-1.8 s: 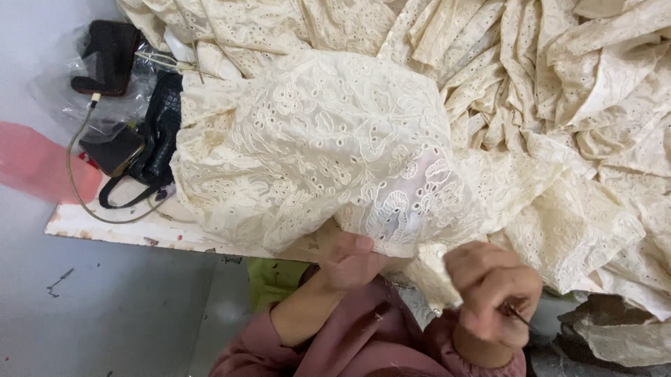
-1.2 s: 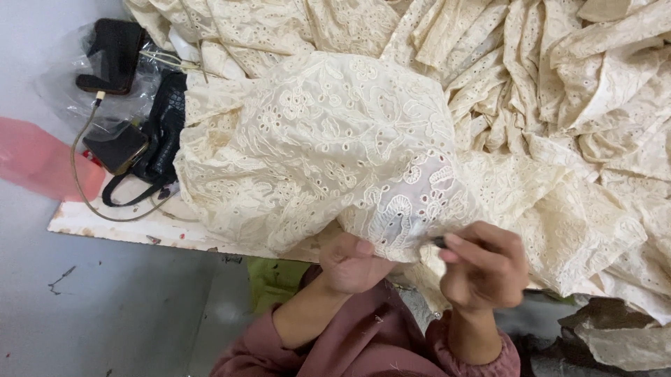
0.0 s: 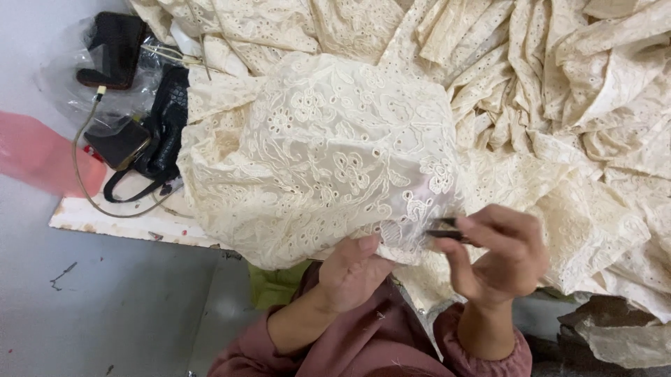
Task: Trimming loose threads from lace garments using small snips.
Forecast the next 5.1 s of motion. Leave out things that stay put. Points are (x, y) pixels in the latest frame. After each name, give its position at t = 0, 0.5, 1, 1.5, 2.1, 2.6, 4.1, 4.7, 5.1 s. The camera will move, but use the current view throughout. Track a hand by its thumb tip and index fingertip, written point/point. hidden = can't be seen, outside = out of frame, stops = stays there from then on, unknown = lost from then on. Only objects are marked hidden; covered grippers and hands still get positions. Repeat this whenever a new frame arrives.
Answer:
cream eyelet lace garment: (356, 170) (358, 172) (359, 171) (360, 172) (354, 171) (363, 172) (375, 165) (377, 178) (417, 167)
small dark thread snips: (451, 229) (479, 256) (431, 237) (427, 235) (481, 342) (441, 238) (536, 236) (547, 210) (564, 185)
left hand: (362, 254)/(366, 264) (367, 254)/(391, 262) (366, 252)/(378, 254) (372, 245)/(418, 232) (350, 225)/(363, 211) (369, 240)/(385, 232) (335, 193)/(329, 225) (401, 255)/(385, 230) (343, 82)/(351, 72)
right hand: (448, 240)/(468, 233) (444, 260)/(459, 245) (426, 241)/(445, 234) (422, 240)/(440, 229) (448, 340)/(445, 318) (434, 247)/(451, 231) (543, 194)/(535, 206) (522, 195)/(519, 196) (566, 162)/(557, 158)

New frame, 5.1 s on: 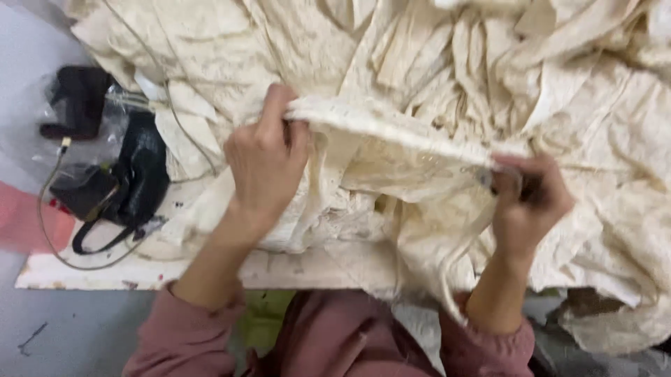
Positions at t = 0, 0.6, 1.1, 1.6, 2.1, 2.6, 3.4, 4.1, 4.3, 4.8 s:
cream eyelet lace garment: (377, 183) (359, 195) (381, 204) (364, 207) (356, 197) (354, 196) (367, 202) stops
small dark thread snips: (514, 183) (480, 252) (508, 331) (462, 230) (499, 208) (429, 277) (454, 252) (430, 246) (455, 269) (430, 242)
left hand: (297, 114)/(302, 104) (416, 248)/(422, 244) (434, 213)/(428, 217) (335, 235)/(329, 210) (291, 225)/(319, 210) (355, 229)/(359, 231) (399, 247)/(404, 293) (404, 247)/(374, 294) (405, 256)/(377, 301) (396, 258)/(397, 295)
right hand: (512, 162)/(503, 160) (471, 206)/(474, 220) (466, 217)/(453, 223) (442, 210)/(466, 196) (495, 181)/(490, 170) (427, 223)/(402, 239) (443, 249)/(467, 241) (423, 243)/(444, 241) (417, 261)/(448, 247) (429, 248)/(442, 235)

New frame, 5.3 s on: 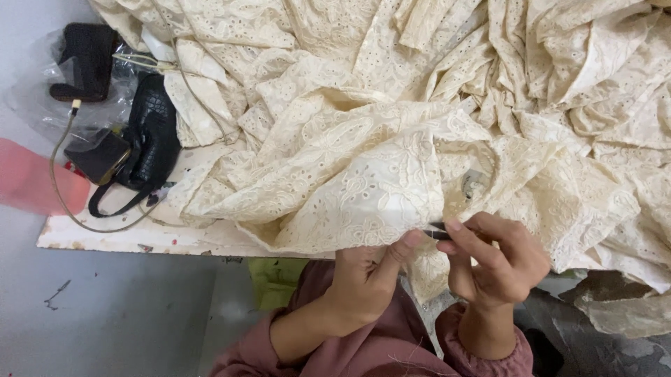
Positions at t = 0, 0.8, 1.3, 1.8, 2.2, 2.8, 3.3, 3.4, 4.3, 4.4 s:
cream eyelet lace garment: (383, 180) (399, 181) (408, 178) (396, 177) (371, 184) (367, 188) (364, 183) (370, 186) stops
small dark thread snips: (441, 231) (467, 250) (430, 231) (440, 250) (446, 239) (455, 227) (467, 221) (457, 227) (433, 253) (443, 250)
left hand: (416, 239)/(411, 286) (417, 235)/(415, 225) (402, 230)/(397, 227) (368, 223)/(359, 236) (367, 219)/(358, 187) (381, 240)/(354, 155) (334, 196)/(313, 155) (377, 229)/(362, 190) (383, 225)/(370, 222) (383, 230)/(370, 230)
right hand: (442, 237)/(455, 225) (425, 226)/(424, 213) (423, 236)/(441, 219) (420, 251)/(443, 200) (405, 237)/(404, 232) (413, 230)/(408, 221) (427, 223)/(423, 220) (417, 228)/(412, 222) (397, 234)/(395, 225) (420, 226)/(404, 230)

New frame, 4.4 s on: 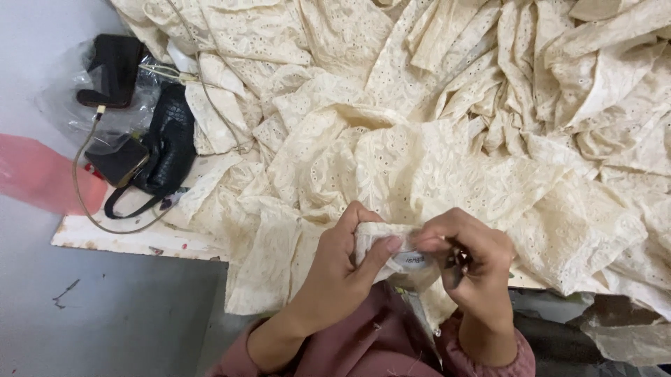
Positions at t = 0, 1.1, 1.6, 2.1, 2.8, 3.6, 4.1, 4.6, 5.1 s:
small dark thread snips: (457, 262) (425, 254) (450, 258) (484, 254) (465, 240) (461, 244) (464, 250) (500, 255) (564, 255)
left hand: (399, 239)/(386, 239) (392, 232)/(376, 238) (394, 234)/(378, 242) (372, 208)/(362, 191) (398, 228)/(395, 199) (361, 209)/(361, 217) (399, 217)/(399, 235) (416, 232)/(398, 185) (420, 235)/(392, 251)
right hand: (434, 237)/(419, 241) (416, 263)/(421, 244) (437, 261)/(443, 240) (445, 243)/(443, 243) (443, 237)/(431, 226) (436, 245)/(434, 233) (437, 253)/(434, 229) (465, 254)/(461, 245) (515, 223)/(521, 215)

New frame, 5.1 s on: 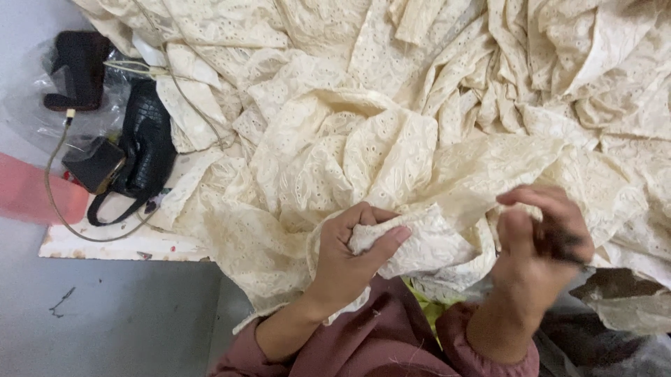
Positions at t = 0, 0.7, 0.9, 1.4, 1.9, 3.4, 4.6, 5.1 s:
cream eyelet lace garment: (377, 188) (376, 188) (377, 191) (379, 191) (383, 192) (389, 126) (417, 78) (412, 78)
small dark thread snips: (558, 243) (513, 223) (506, 196) (517, 307) (495, 253) hidden (340, 141) (351, 137)
left hand: (404, 231)/(375, 250) (401, 242)/(406, 217) (367, 219)/(350, 249) (359, 202)/(354, 235) (383, 220)/(361, 226) (198, 63)/(171, 65) outside outside
right hand: (506, 210)/(511, 202) (479, 216)/(472, 206) (474, 170)/(483, 162) (479, 275)/(470, 282) (476, 286)/(489, 236) unknown

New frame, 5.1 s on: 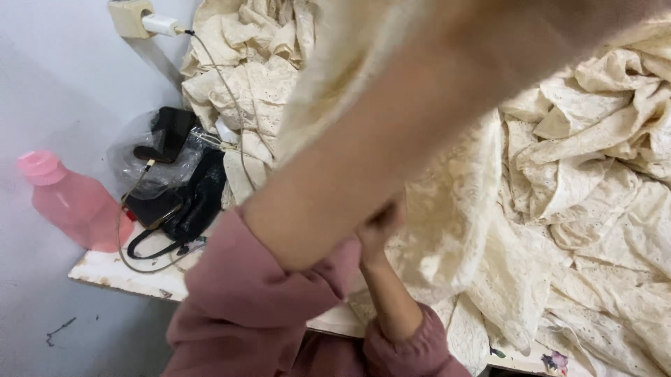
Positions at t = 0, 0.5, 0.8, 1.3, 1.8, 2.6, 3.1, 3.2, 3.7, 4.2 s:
cream eyelet lace garment: (435, 183) (421, 151) (397, 231) (407, 233) (409, 239) (405, 249) (405, 260) (405, 260) (419, 260) (412, 249)
small dark thread snips: (383, 217) (430, 226) (465, 233) (387, 304) (422, 296) (447, 290) (479, 321) (470, 332) (401, 288) (476, 271)
left hand: (291, 28)/(294, 43) (249, 76)/(248, 88) (294, 217)/(287, 204) (339, 285)/(344, 273) (336, 290)/(339, 269) (291, 284)/(271, 259) (289, 267)/(291, 264) (281, 272)/(283, 263) (348, 243)/(324, 231) (336, 249)/(313, 214)
right hand: (352, 214)/(381, 194) (618, 104)/(630, 101) (454, 229)/(446, 214) (383, 276)/(370, 271) (427, 269)/(412, 262) (433, 283)/(424, 270) (447, 315)/(457, 336) (443, 328)/(446, 342) (387, 291)/(393, 255) (468, 259)/(449, 259)

